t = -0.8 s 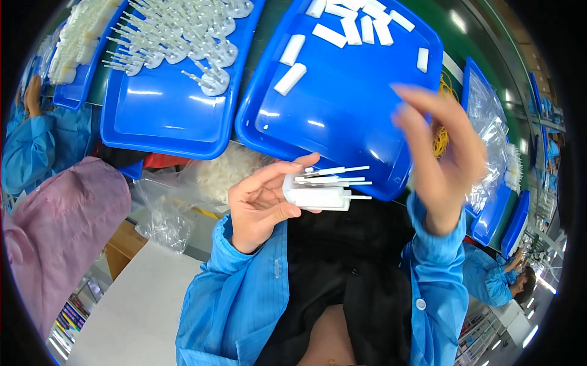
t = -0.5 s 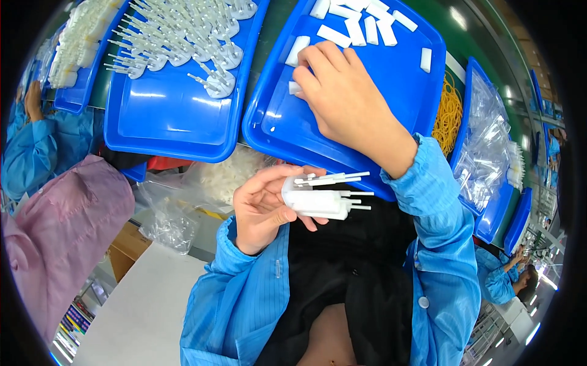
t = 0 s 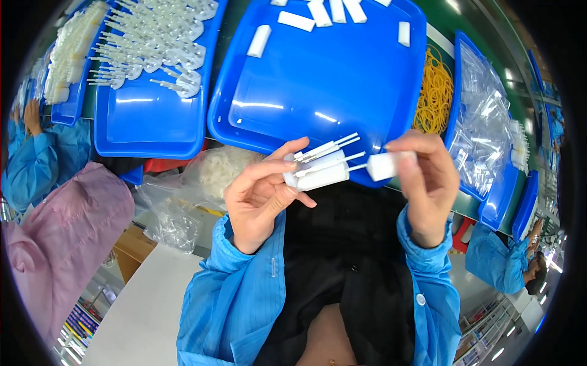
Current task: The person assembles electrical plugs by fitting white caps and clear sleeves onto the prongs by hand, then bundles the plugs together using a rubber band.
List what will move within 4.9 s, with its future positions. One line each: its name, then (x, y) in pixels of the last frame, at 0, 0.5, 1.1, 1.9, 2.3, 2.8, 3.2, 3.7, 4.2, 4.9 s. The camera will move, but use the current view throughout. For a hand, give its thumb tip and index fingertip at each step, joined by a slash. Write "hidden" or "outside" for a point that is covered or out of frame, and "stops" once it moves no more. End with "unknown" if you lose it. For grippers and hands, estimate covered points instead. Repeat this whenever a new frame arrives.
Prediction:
white plug assembly with prongs: (316, 168) (341, 175) (333, 174) (328, 174) (323, 164) (328, 176) (330, 176) (354, 177) (370, 176) (368, 183)
white plastic cap: (388, 165) (401, 171) (385, 170) (334, 182) (331, 173) (335, 190) (338, 191) hidden hidden hidden
white plastic cap: (405, 34) (405, 34) (405, 34) (405, 34) (390, 27) (347, 43) (336, 48) (421, 182) (400, 178) (371, 195)
left hand: (298, 194)/(291, 158) (323, 205)/(315, 167) (321, 205)/(311, 171) (311, 197)/(302, 156) (300, 186)/(297, 143) (293, 186)/(301, 164) (294, 190)/(301, 165) (331, 200)/(330, 164) (355, 205)/(356, 175) (350, 204)/(352, 165)
right hand: (401, 158)/(395, 147) (410, 166)/(396, 151) (400, 159)/(399, 147) (367, 177)/(374, 161) (393, 32)/(403, 30) (341, 53)/(361, 28) (350, 64)/(348, 49) (448, 143)/(432, 167) (415, 139)/(417, 165) (435, 178)/(455, 167)

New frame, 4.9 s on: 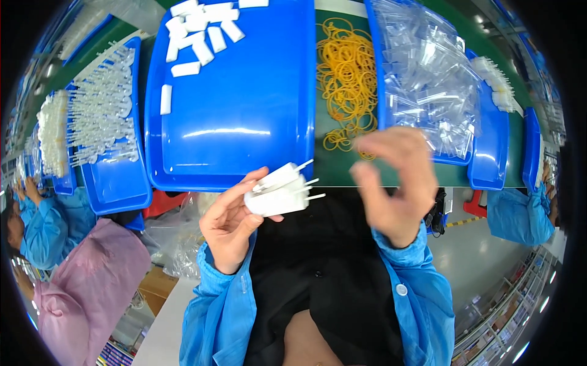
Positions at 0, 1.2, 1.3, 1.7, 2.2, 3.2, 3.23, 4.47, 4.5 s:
white plug assembly with prongs: (278, 192) (244, 182) (247, 181) (257, 189) (252, 193) (300, 189) stops
white plastic cap: (254, 3) (252, 12) (255, 12) (251, 16) (312, 127) (359, 167) (359, 167) (345, 181) (344, 182)
left hand: (264, 216)/(254, 180) (219, 202)/(217, 169) (227, 203)/(222, 167) (238, 215)/(231, 177) (238, 220)/(225, 185) (293, 222)/(280, 193) (292, 222)/(279, 193) (294, 219)/(286, 198) (292, 217)/(285, 196)
right hand: (348, 166)/(364, 146) (274, 16)/(256, 3) (274, 13)/outside (266, 20)/(258, 8) (333, 105)/(325, 101) (393, 122)/(364, 154) (393, 122)/(364, 155) (369, 128)/(353, 162) (369, 129)/(352, 164)

